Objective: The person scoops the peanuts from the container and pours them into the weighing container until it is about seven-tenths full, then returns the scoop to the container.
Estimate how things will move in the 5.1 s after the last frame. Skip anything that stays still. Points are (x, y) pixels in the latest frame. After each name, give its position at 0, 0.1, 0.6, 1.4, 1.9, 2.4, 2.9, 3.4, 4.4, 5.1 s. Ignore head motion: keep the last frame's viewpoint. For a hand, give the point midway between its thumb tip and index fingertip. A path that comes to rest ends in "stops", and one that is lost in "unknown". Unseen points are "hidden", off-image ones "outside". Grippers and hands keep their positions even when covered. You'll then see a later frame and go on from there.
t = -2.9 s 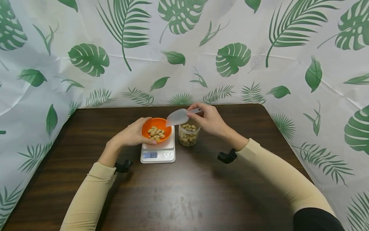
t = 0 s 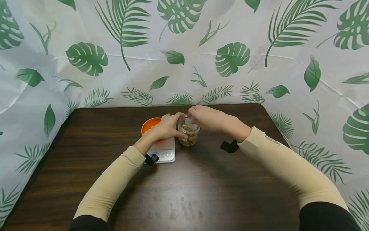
right hand: (197, 121) (197, 121) (198, 121) (199, 120) (197, 121) (197, 122) (197, 121) (198, 123) (204, 117) (206, 116)

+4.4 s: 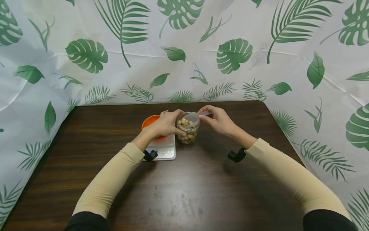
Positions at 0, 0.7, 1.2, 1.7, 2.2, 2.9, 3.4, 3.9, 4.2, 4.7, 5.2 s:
translucent plastic scoop: (193, 119) (193, 117) (193, 117) (194, 117) (196, 116) (200, 116) (203, 116) (204, 116) (206, 115) (203, 114) (197, 111)
left hand: (192, 124) (193, 124) (194, 123) (194, 123) (194, 123) (194, 123) (194, 122) (194, 122) (194, 122) (190, 121) (174, 121)
right hand: (205, 115) (207, 114) (206, 115) (208, 114) (211, 113) (215, 114) (219, 114) (221, 115) (223, 114) (221, 112) (214, 108)

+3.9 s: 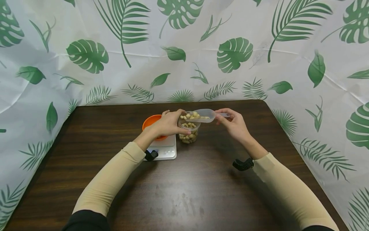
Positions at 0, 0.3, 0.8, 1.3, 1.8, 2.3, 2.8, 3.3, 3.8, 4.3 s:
translucent plastic scoop: (205, 116) (206, 115) (204, 113) (197, 110) (188, 110) (181, 114) (176, 118) (176, 116) (180, 112) (187, 110)
left hand: (195, 122) (195, 122) (191, 120) (174, 121) (162, 126) stops
right hand: (222, 114) (223, 114) (221, 112) (214, 108) (205, 107) (197, 110) (191, 114) (191, 112) (196, 108) (204, 106)

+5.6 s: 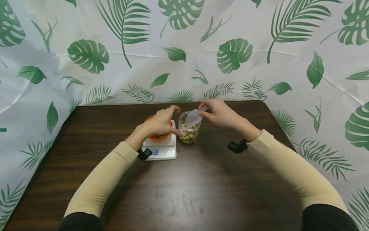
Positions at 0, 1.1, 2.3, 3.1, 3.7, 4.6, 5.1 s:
translucent plastic scoop: (194, 117) (187, 121) stops
right hand: (205, 113) (197, 120) (198, 117) stops

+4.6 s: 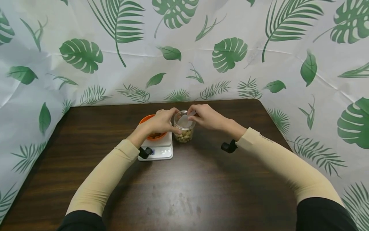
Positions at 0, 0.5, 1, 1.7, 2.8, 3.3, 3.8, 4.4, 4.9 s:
translucent plastic scoop: (184, 119) (183, 119) (186, 116) (188, 115) (192, 114) (193, 112) (190, 108) (178, 110) (171, 113)
left hand: (188, 122) (187, 123) (186, 123) (188, 122) (189, 122) (189, 121) (181, 118) (162, 123) (159, 126)
right hand: (194, 117) (194, 115) (199, 112) (202, 111) (208, 111) (210, 110) (207, 106) (194, 106) (187, 109)

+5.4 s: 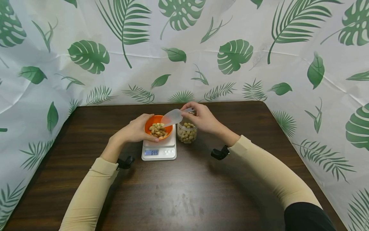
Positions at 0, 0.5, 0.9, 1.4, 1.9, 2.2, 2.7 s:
translucent plastic scoop: (173, 117) (173, 114) (168, 122) (174, 116) (185, 111) (195, 110) (195, 117)
left hand: (163, 127) (163, 127) (163, 127) (163, 127) (162, 126) (161, 123) (158, 119)
right hand: (188, 113) (188, 110) (183, 117) (189, 112) (202, 107) (212, 106) (209, 112)

